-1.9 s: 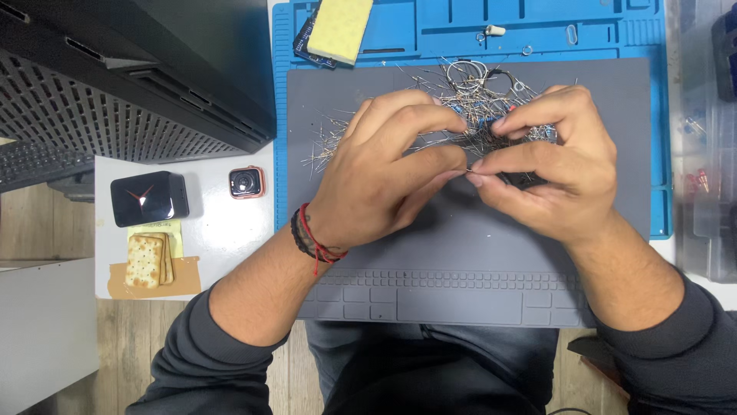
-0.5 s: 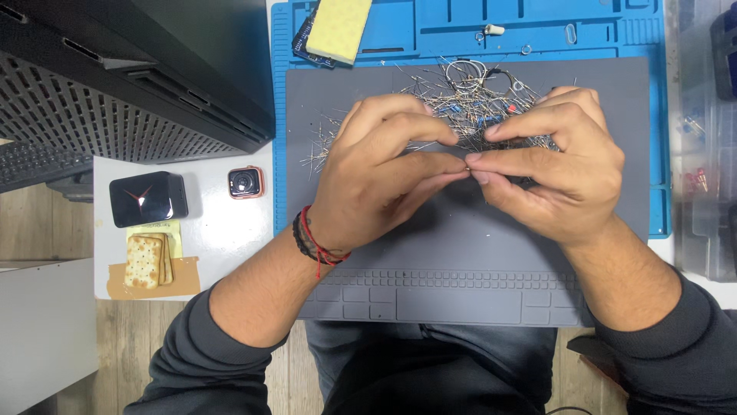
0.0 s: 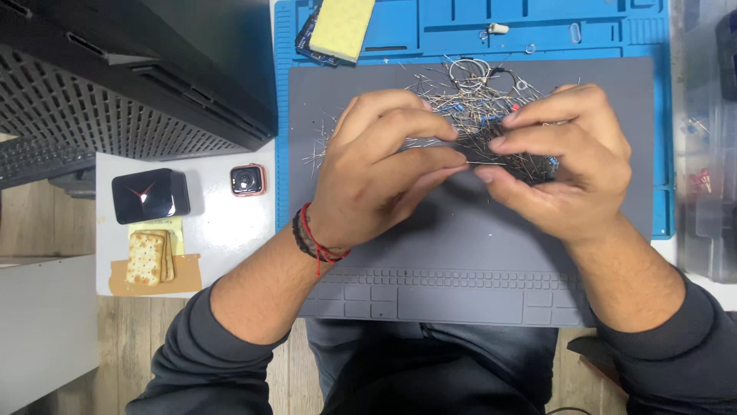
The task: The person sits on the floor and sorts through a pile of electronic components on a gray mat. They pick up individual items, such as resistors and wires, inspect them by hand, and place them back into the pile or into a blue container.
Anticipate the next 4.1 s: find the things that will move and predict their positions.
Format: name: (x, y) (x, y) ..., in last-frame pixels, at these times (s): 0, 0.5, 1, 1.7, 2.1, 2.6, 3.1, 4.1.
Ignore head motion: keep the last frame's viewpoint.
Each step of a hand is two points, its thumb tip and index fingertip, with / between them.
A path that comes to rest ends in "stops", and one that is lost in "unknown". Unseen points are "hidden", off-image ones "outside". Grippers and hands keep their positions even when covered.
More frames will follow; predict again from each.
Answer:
left hand: (456, 163)/(458, 158) (460, 168)/(460, 164) (462, 169)/(457, 161) (461, 169)/(458, 164) (467, 174)/(458, 166) (470, 173)/(461, 162) (467, 162)/(462, 154) (465, 169)/(460, 166)
right hand: (476, 167)/(500, 146) (477, 170)/(497, 164) (475, 172)/(493, 161) (480, 174)/(487, 172) (477, 176)/(486, 171) (478, 165)/(499, 171) (491, 166)/(510, 166) (476, 169)/(486, 163)

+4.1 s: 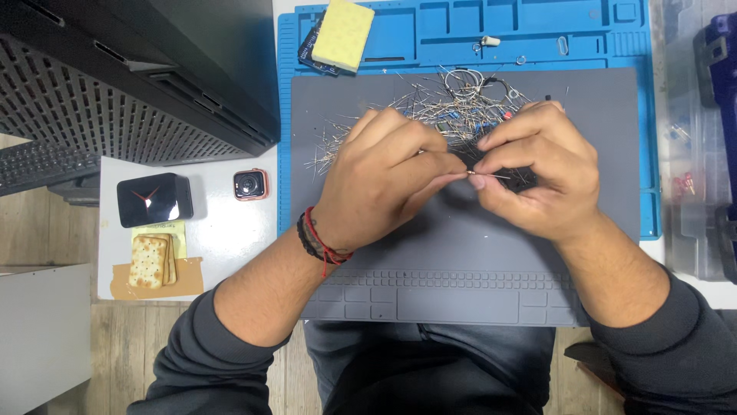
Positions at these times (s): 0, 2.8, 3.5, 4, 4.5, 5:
small resistor with wire leads: hidden (354, 196) (354, 196) (354, 196) (386, 179) (417, 161)
left hand: (462, 171)/(457, 168) (613, 372)/(552, 311) (649, 407)/(616, 376) (554, 379)/(508, 361) (316, 219)/(296, 224) (366, 182)/(361, 151)

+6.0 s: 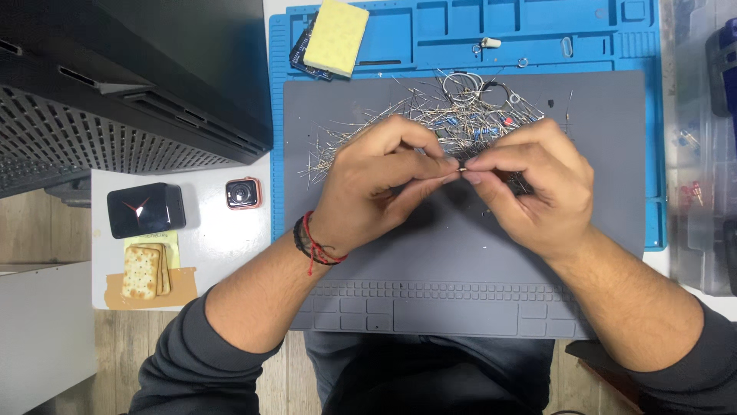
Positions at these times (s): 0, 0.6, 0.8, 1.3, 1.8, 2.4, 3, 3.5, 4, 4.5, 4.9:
small resistor with wire leads: (462, 169) (464, 189) (474, 179) (476, 192) (464, 167) (465, 169) (461, 174) (464, 182) stops
left hand: (451, 176)/(453, 174) (451, 195)/(454, 193) (454, 192)/(448, 190) (460, 204)/(446, 200) (456, 178)/(447, 152) (450, 172)/(445, 168) (448, 177)/(454, 171) (450, 178)/(455, 179) (452, 185)/(457, 183) (450, 184)/(456, 182) (459, 191)/(460, 180)
right hand: (470, 165)/(474, 163) (475, 181)/(478, 179) (480, 176)/(485, 173) (483, 192)/(488, 183) (473, 159)/(476, 161) (470, 170)/(478, 168) (468, 166)/(471, 162) (468, 173)/(471, 173) (471, 176)/(477, 174) (467, 180)/(482, 170) (473, 175)/(482, 174)

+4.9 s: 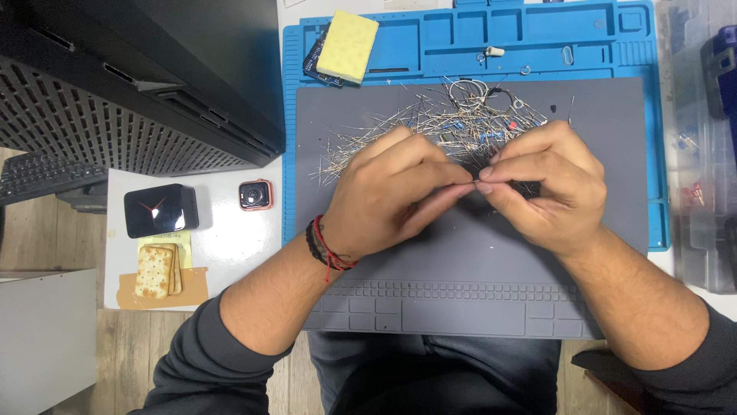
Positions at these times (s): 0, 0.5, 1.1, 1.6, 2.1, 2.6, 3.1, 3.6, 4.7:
left hand: (467, 187)/(468, 177) (460, 180)/(464, 175) (467, 182)/(465, 173) (467, 184)/(464, 173) (460, 178)/(462, 175) (454, 177)/(465, 177) (449, 177)/(459, 178) (465, 182)/(454, 179) (459, 181)/(464, 179)

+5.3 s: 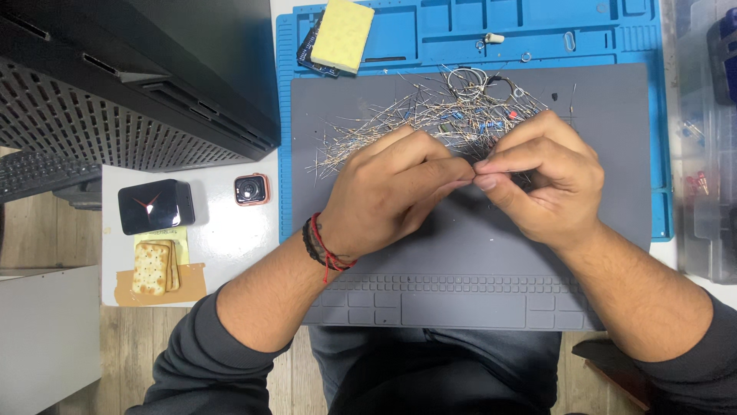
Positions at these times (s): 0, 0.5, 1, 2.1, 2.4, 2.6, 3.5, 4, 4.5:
small resistor with wire leads: (476, 174) (476, 166) (473, 174) (472, 174) (472, 173) (472, 172) (467, 172) (470, 170) (466, 160)
left hand: (458, 175)/(469, 179) (452, 167)/(461, 166) (458, 174)/(465, 173) (464, 176)/(463, 171) (464, 177)/(464, 172) (465, 177)/(465, 168) (455, 177)/(456, 176) (461, 177)/(459, 173) (460, 168)/(460, 159)
right hand: (479, 172)/(481, 166) (478, 168)/(488, 155) (479, 169)/(483, 167) (493, 169)/(490, 169) (511, 173)/(510, 139) (479, 172)/(481, 163) (494, 160)/(493, 160) (481, 165)/(484, 163) (470, 157)/(473, 149)

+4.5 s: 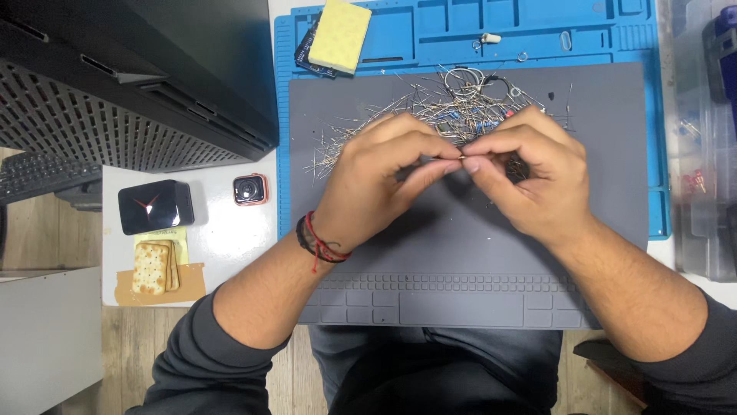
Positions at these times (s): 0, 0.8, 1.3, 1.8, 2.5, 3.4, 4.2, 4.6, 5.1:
small resistor with wire leads: (463, 158) (471, 178) stops
left hand: (456, 166)/(457, 157) (460, 175)/(463, 172) (460, 177)/(459, 174) (461, 179)/(459, 176) (466, 184)/(457, 177) (465, 182)/(457, 179) (461, 184)/(461, 183) (462, 182)/(456, 181) (460, 184)/(461, 184)
right hand: (467, 155)/(470, 148) (466, 176)/(484, 177) (475, 174)/(492, 173) (478, 178)/(495, 169) (476, 174)/(484, 175) (476, 180)/(483, 179) (492, 174)/(495, 173) (488, 179)/(495, 160) (487, 180)/(495, 175)

